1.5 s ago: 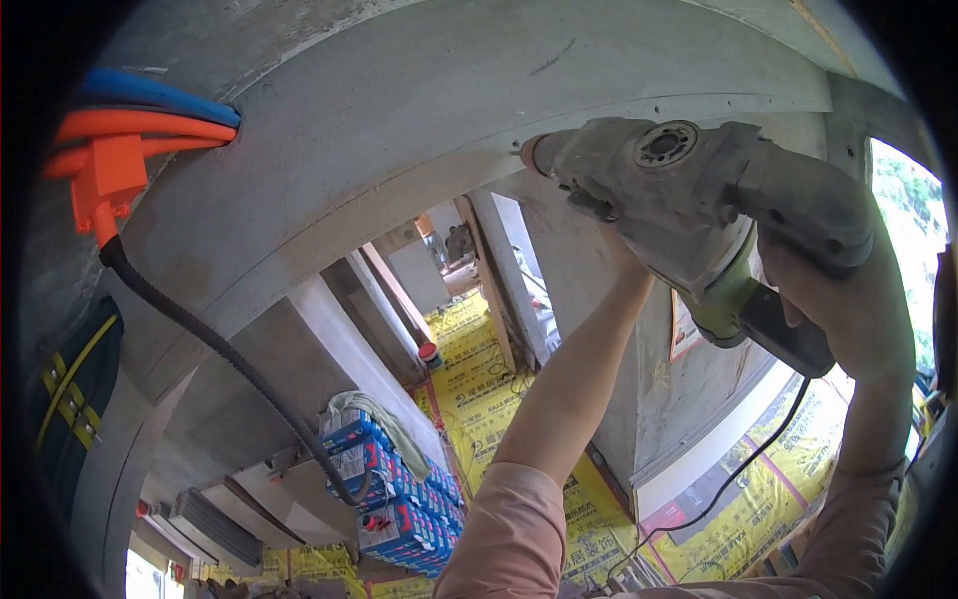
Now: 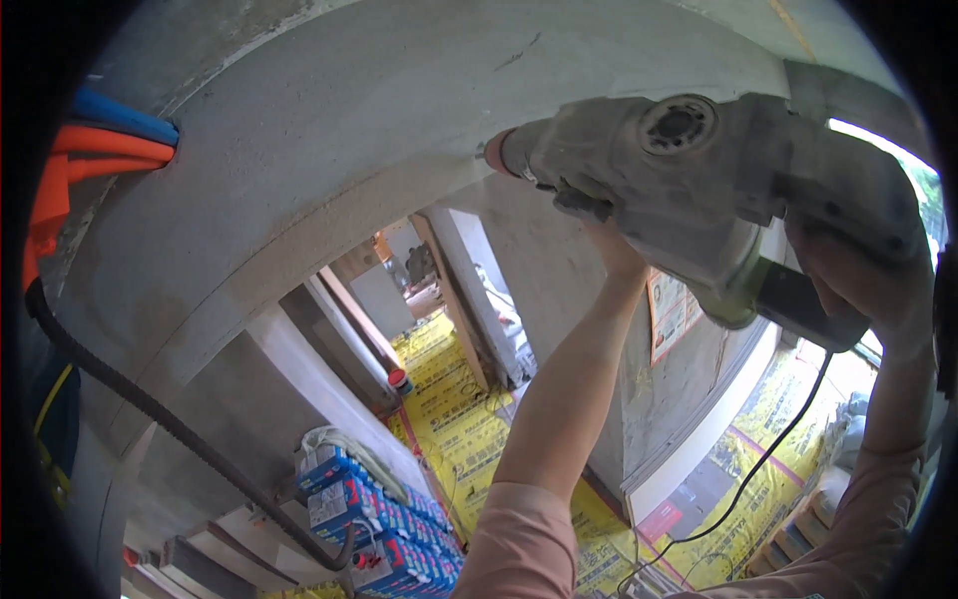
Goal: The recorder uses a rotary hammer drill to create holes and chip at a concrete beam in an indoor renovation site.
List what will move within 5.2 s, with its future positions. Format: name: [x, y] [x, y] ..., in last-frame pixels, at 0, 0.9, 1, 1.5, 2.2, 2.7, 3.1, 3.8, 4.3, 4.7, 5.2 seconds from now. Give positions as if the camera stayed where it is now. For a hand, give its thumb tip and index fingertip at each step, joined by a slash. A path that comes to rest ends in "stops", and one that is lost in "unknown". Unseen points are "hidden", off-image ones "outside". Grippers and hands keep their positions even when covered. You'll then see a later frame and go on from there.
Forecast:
grey and green rotary hammer drill: [686, 192] [680, 181] [661, 184] [684, 189] [669, 192] [668, 189] [667, 179] [661, 160] [662, 158] [659, 149] [653, 141]
left hand: [642, 205]/[601, 180] [632, 199]/[609, 178] [617, 200]/[600, 179] [629, 194]/[590, 174] [627, 189]/[588, 169] [626, 186]/[594, 161] [639, 172]/[592, 155] [648, 165]/[621, 138] unknown
right hand: [822, 246]/[810, 203] [799, 234]/[788, 203] [775, 244]/[772, 228] [765, 252]/[760, 238] [791, 249]/[779, 207] [786, 243]/[774, 222] [780, 227]/[773, 211] [770, 212]/[773, 146] [794, 212]/[780, 169] [784, 196]/[754, 136] [778, 186]/[763, 95]

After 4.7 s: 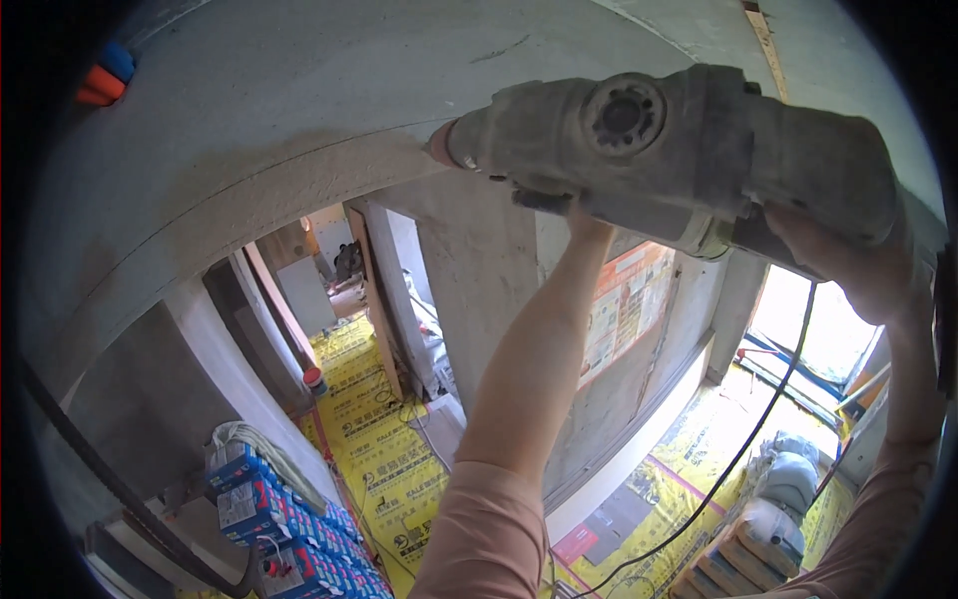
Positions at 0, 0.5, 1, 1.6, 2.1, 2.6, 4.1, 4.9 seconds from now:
grey and green rotary hammer drill: [638, 162] [635, 150] [636, 174] [675, 226] [662, 194] [630, 189] outside outside
right hand: [774, 237]/[755, 168] [772, 226]/[778, 126] [761, 208]/[758, 187] [863, 268]/[843, 266] [871, 220]/[837, 208] [852, 210]/[829, 221] outside outside

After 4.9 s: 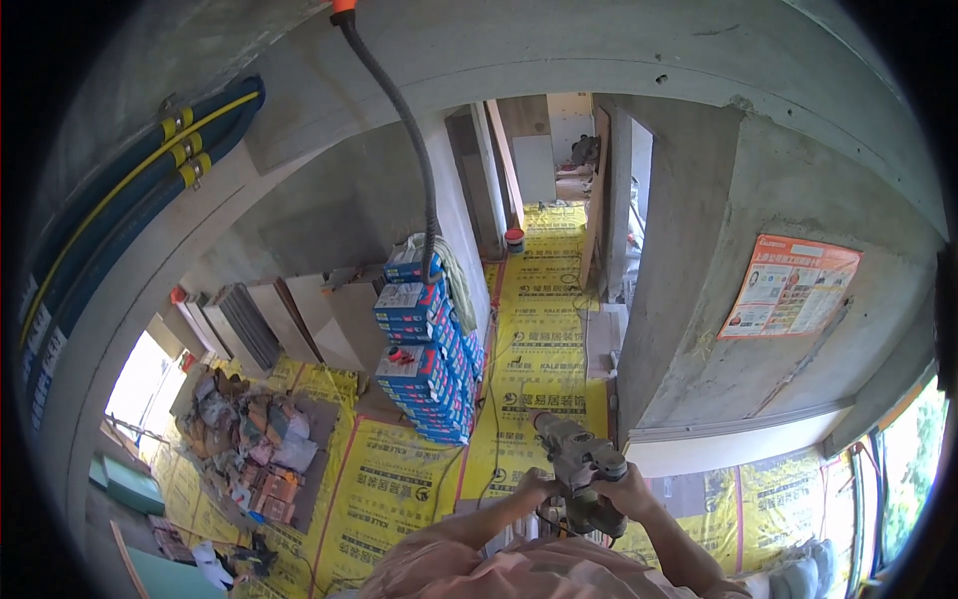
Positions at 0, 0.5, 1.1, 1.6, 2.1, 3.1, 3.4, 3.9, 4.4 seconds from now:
grey and green rotary hammer drill: [578, 464] [546, 464] [489, 339] [404, 222] [403, 200] [397, 172] [400, 183] [413, 175] [410, 179]
left hand: [561, 485]/[562, 480] [549, 425]/[551, 426] [506, 408]/[499, 396] [405, 255]/[388, 235] [400, 202]/[386, 199] [409, 119]/[391, 131] [414, 137]/[402, 151] [452, 139]/[436, 149] [442, 138]/[430, 139]
right hand: [587, 486]/[587, 479] [554, 459]/[558, 441] [505, 298]/[493, 294] [417, 195]/[431, 198] [429, 181]/[442, 183] [427, 172]/[435, 174] [423, 179]/[434, 177] [429, 184]/[443, 176] [439, 186]/[445, 174]

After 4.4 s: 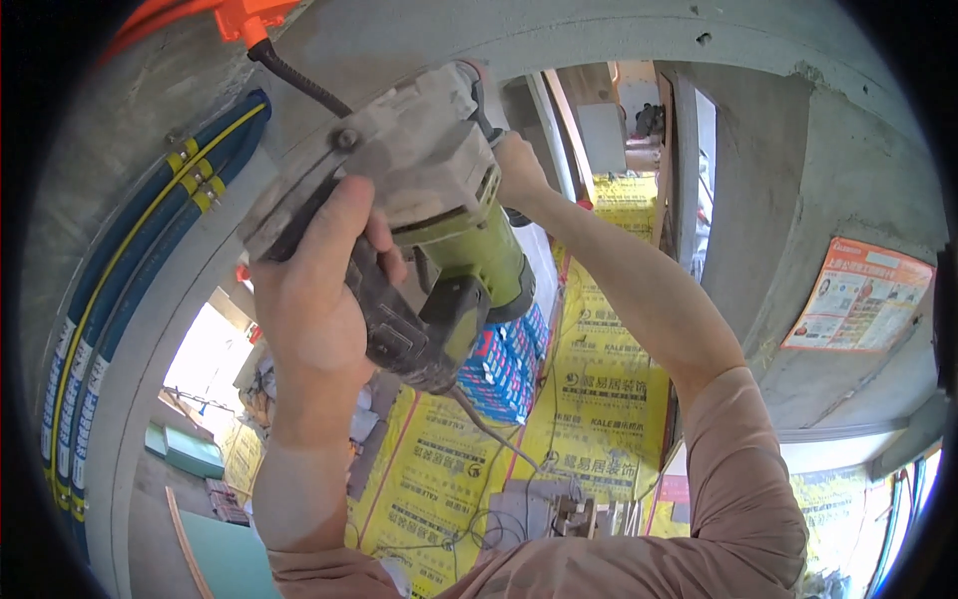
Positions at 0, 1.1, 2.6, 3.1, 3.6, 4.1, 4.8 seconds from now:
grey and green rotary hammer drill: [416, 192] [418, 200] [436, 192] [435, 191] [438, 190] [431, 179] [419, 177]
left hand: [365, 191]/[365, 184] [330, 192]/[356, 206] [371, 190]/[376, 184] [370, 182]/[379, 175] [376, 185]/[385, 179] [361, 185]/[371, 192] [321, 194]/[346, 212]
right hand: [478, 182]/[487, 167] [463, 170]/[486, 166] [469, 173]/[487, 158] [473, 173]/[485, 157] [472, 171]/[488, 154] [477, 164]/[498, 157] [477, 162]/[488, 162]

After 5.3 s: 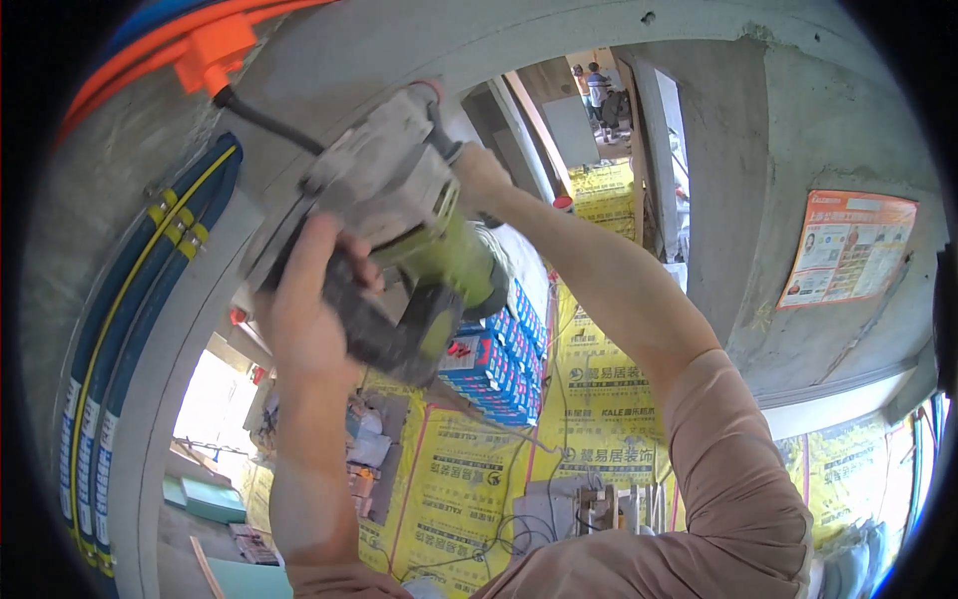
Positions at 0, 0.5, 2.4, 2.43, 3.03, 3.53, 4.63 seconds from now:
grey and green rotary hammer drill: [389, 202] [508, 257] [575, 467] [576, 467] [577, 475] [582, 471] [583, 470]
left hand: [323, 217]/[334, 228] [418, 372]/[416, 361] [547, 512]/[545, 510] [545, 511]/[542, 509] [550, 509]/[546, 509] [553, 511]/[548, 512] [556, 510]/[553, 511]
right hand: [442, 180]/[457, 173] [492, 230]/[493, 233] [595, 467]/[594, 455] [596, 467]/[592, 456] [597, 462]/[594, 448] [600, 461]/[599, 447] [593, 465]/[595, 447]

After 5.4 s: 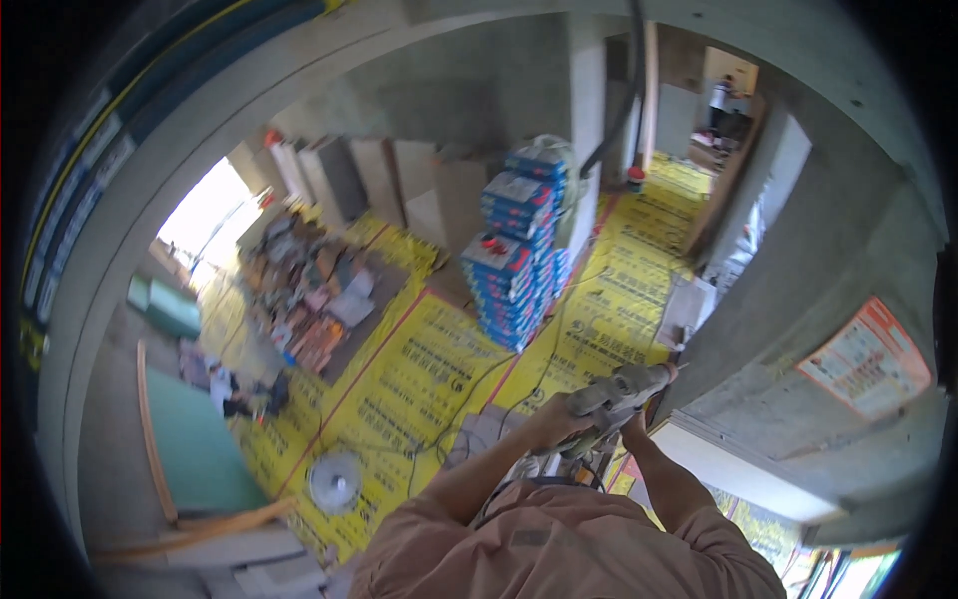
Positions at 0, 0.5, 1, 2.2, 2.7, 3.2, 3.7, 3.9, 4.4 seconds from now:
left hand: [591, 421]/[583, 422] [598, 410]/[599, 403] [597, 418]/[597, 411] [600, 417]/[604, 401] [600, 418]/[598, 409] stops

